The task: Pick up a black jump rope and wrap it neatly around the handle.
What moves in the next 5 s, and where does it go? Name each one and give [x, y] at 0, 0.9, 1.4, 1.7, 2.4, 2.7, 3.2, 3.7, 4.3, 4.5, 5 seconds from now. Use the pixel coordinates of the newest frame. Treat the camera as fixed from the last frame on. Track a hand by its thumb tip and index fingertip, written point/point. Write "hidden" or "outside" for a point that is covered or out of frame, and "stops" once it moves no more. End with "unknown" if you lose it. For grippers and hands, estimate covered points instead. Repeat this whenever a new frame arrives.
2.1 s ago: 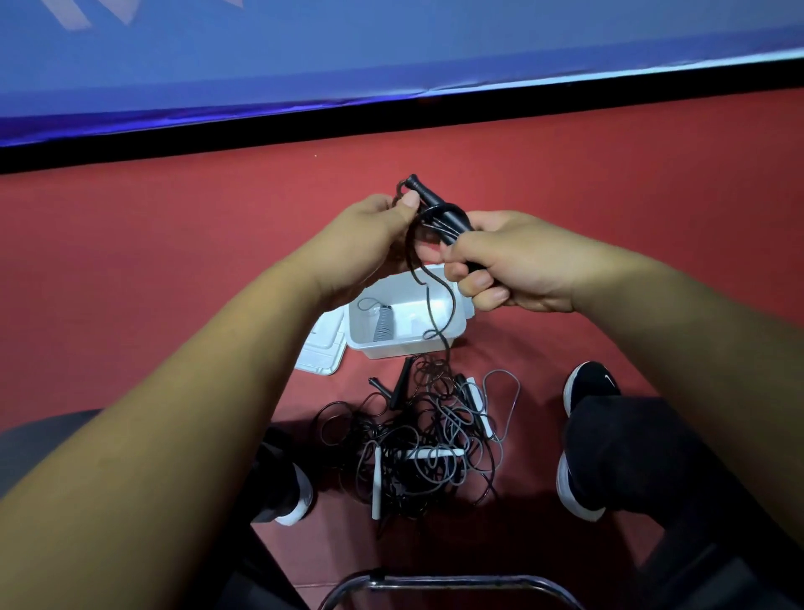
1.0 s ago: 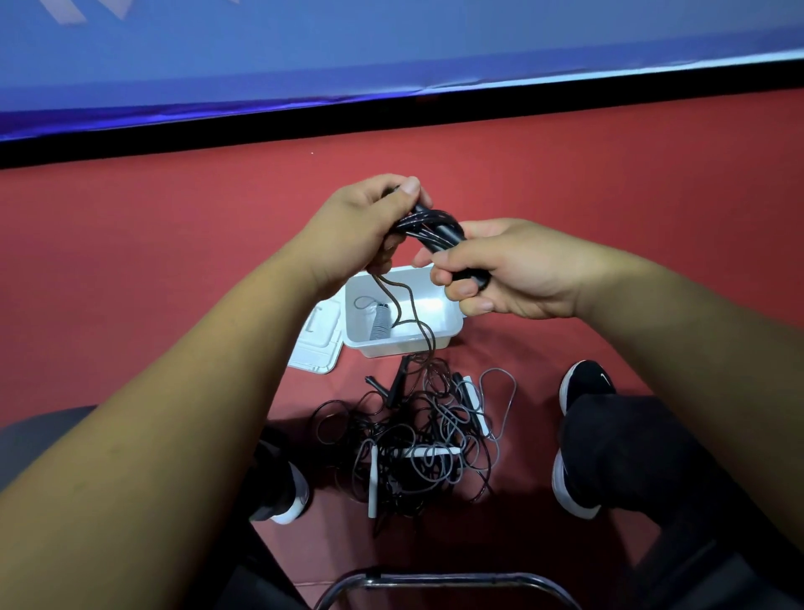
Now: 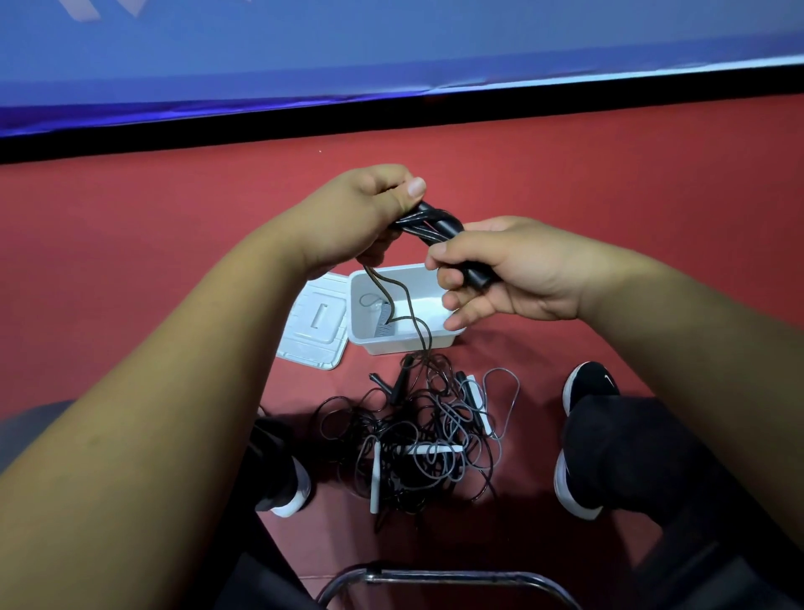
black jump rope: [446, 235] [462, 206] [457, 210] [456, 208] [441, 297] [452, 308] [456, 229] [481, 195] [506, 184] [510, 184] [474, 181]
left hand: [422, 186]/[411, 214] [433, 242]/[434, 264] [411, 272]/[416, 290] [420, 262]/[423, 286] [436, 246]/[440, 242] [435, 257]/[446, 253] [404, 272]/[407, 260] [439, 236]/[444, 235] [432, 186]/[416, 218] [438, 184]/[445, 214] [411, 257]/[418, 272]
right hand: [432, 257]/[431, 268] [463, 178]/[458, 219] [451, 212]/[453, 215] [451, 211]/[436, 205] [451, 319]/[430, 316] [456, 324]/[452, 323] [445, 245]/[446, 248] [482, 182]/[475, 204] [495, 177]/[502, 192] [499, 176]/[501, 192] [470, 174]/[455, 182]

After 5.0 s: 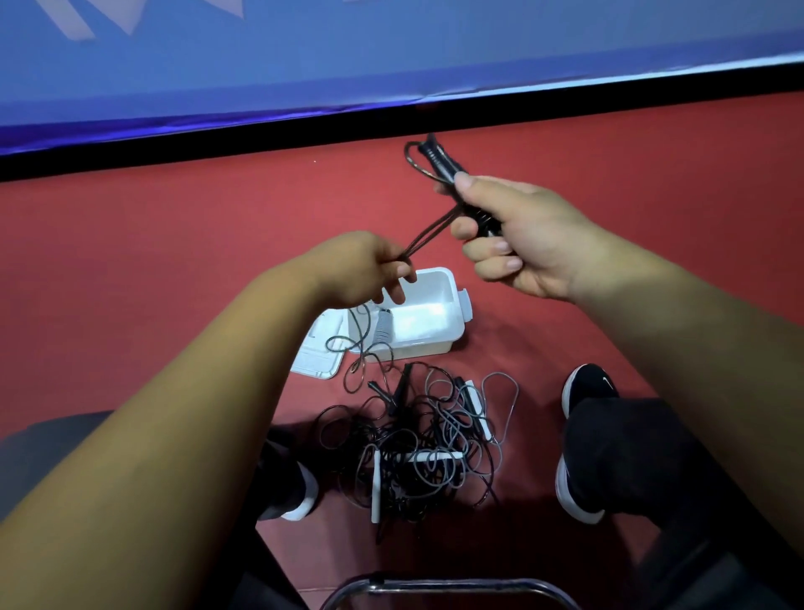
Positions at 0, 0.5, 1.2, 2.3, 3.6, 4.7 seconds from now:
black jump rope: [462, 190] [437, 239] [446, 243] [464, 200] [458, 235] [467, 215]
left hand: [404, 266]/[411, 280] [414, 201]/[425, 206] [415, 199]/[427, 204] [431, 251]/[436, 265] [420, 278]/[409, 270] [415, 278]/[417, 273]
right hand: [458, 184]/[444, 192] [425, 243]/[406, 233] [429, 247]/[429, 262] [452, 203]/[448, 226] [446, 248]/[451, 253] [465, 209]/[458, 220]

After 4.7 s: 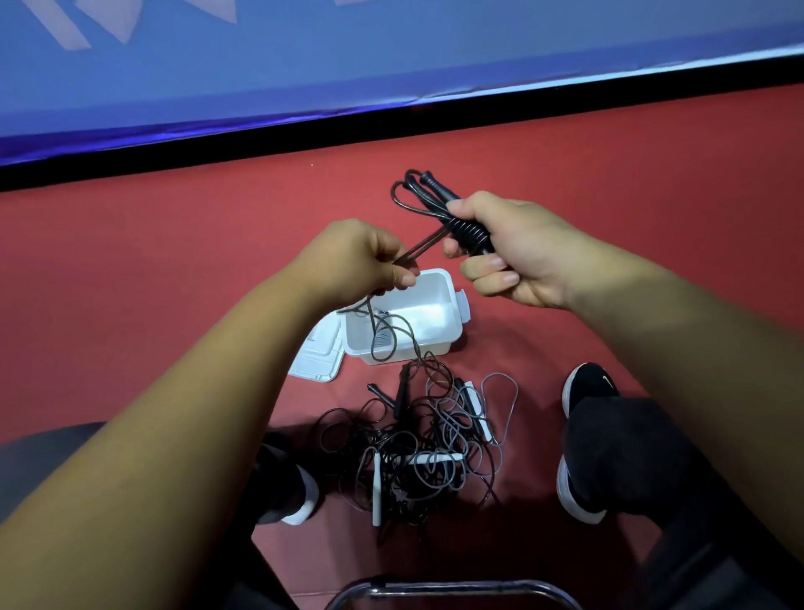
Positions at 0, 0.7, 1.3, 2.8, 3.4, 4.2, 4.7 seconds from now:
black jump rope: [457, 218] [430, 312] [444, 258] [451, 216] [480, 197] [437, 275] [444, 286]
left hand: [408, 281]/[409, 276] [419, 244]/[420, 240] [376, 291]/[393, 275] [403, 285]/[405, 285] [413, 270]/[415, 251] [397, 254]/[397, 259] [406, 237]/[418, 234]
right hand: [455, 212]/[449, 222] [434, 330]/[429, 335] [438, 276]/[458, 287] [443, 201]/[445, 216] [469, 175]/[472, 204] [423, 267]/[409, 305] [417, 267]/[427, 297]

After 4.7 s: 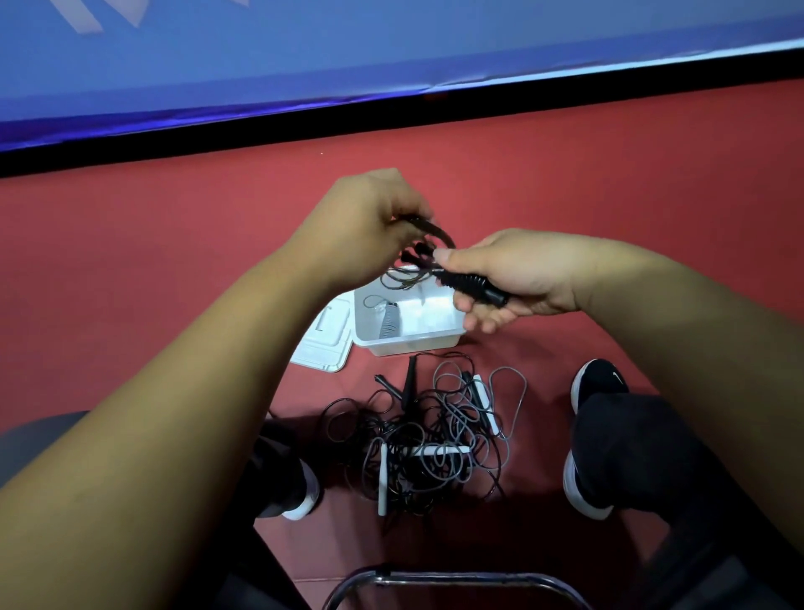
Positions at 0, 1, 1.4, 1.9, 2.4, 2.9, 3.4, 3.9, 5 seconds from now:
black jump rope: [460, 277] [486, 208] [497, 203] [466, 250] [468, 256] [478, 250] [477, 247] [475, 227] [487, 229]
left hand: [423, 226]/[434, 222] [441, 203]/[450, 225] [433, 222]/[449, 228] [414, 177]/[431, 205] [419, 207]/[437, 221] [430, 203]/[447, 216] [425, 195]/[443, 207] [424, 176]/[440, 207] [440, 259]/[439, 271]
right hand: [432, 256]/[442, 288] [485, 153]/[469, 209] [477, 173]/[486, 202] [437, 223]/[453, 265] [435, 218]/[429, 256] [448, 221]/[453, 240] [448, 210]/[435, 245] [456, 194]/[445, 233] [462, 197]/[472, 229]

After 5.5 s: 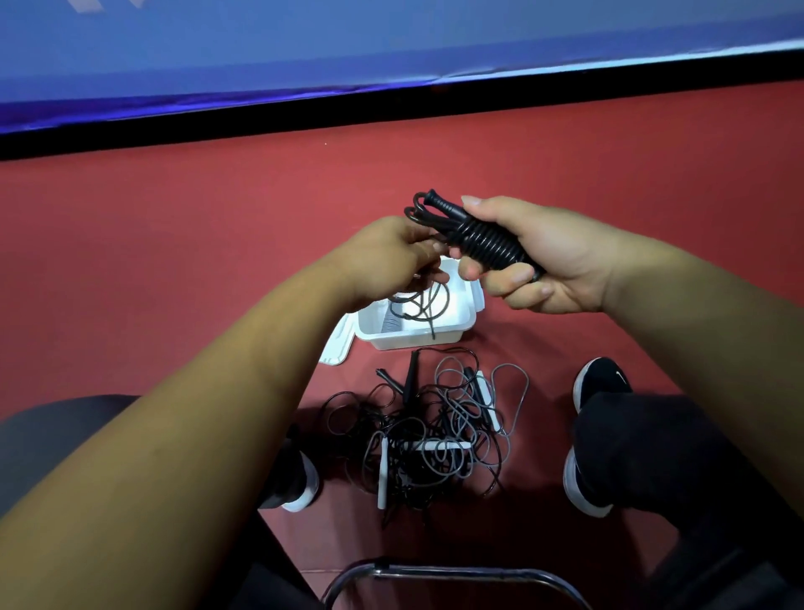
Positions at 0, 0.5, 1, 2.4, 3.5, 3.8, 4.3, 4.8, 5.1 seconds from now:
black jump rope: [481, 240] [477, 297] [494, 251] [492, 233] [488, 235] [477, 293] [491, 273] [494, 246] [499, 239]
left hand: [435, 250]/[451, 260] [446, 237]/[448, 233] [437, 247]/[447, 244] [444, 268]/[456, 266] [438, 259]/[445, 268] [437, 243]/[447, 245] [443, 231]/[443, 242] [436, 248]/[433, 273] [443, 205]/[450, 233]
right hand: [465, 205]/[454, 251] [446, 270]/[445, 310] [477, 213]/[471, 247] [478, 202]/[474, 228] [471, 204]/[470, 248] [447, 275]/[449, 324] [462, 243]/[461, 266] [469, 207]/[467, 239] [481, 201]/[472, 232]

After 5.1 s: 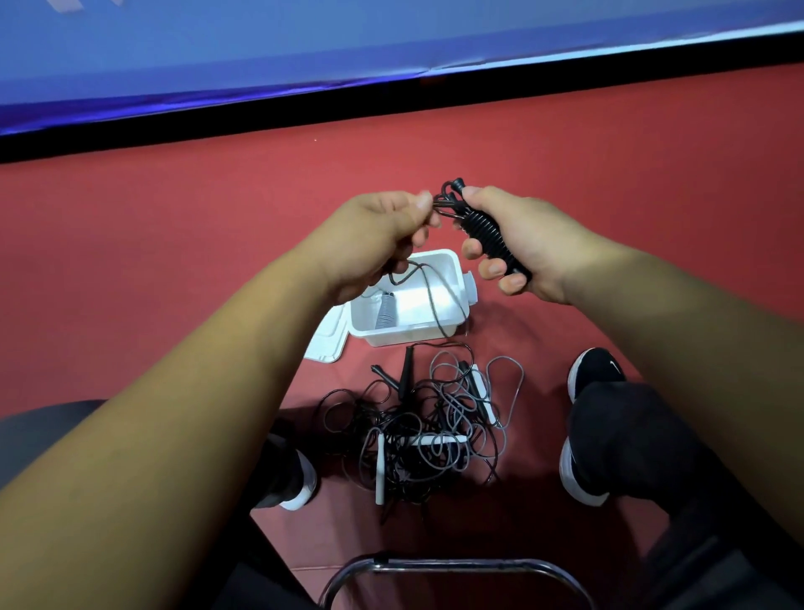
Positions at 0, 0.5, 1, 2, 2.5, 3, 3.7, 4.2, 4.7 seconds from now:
black jump rope: [485, 231] [480, 231] [469, 280] [480, 237] [482, 239] [473, 250] [472, 269] stops
left hand: [428, 199]/[436, 227] [425, 257]/[430, 257] [403, 261]/[412, 268] [433, 251]/[431, 263] [432, 215]/[439, 238] [431, 207]/[443, 198] [428, 228]/[434, 241] [429, 230]/[448, 235] [428, 227]/[429, 230]
right hand: [466, 193]/[459, 226] [456, 197]/[455, 237] [436, 261]/[412, 310] [452, 186]/[459, 227] [465, 191]/[460, 240] [449, 201]/[438, 252] [442, 223]/[423, 283] [440, 220]/[425, 280] [434, 217]/[422, 271]

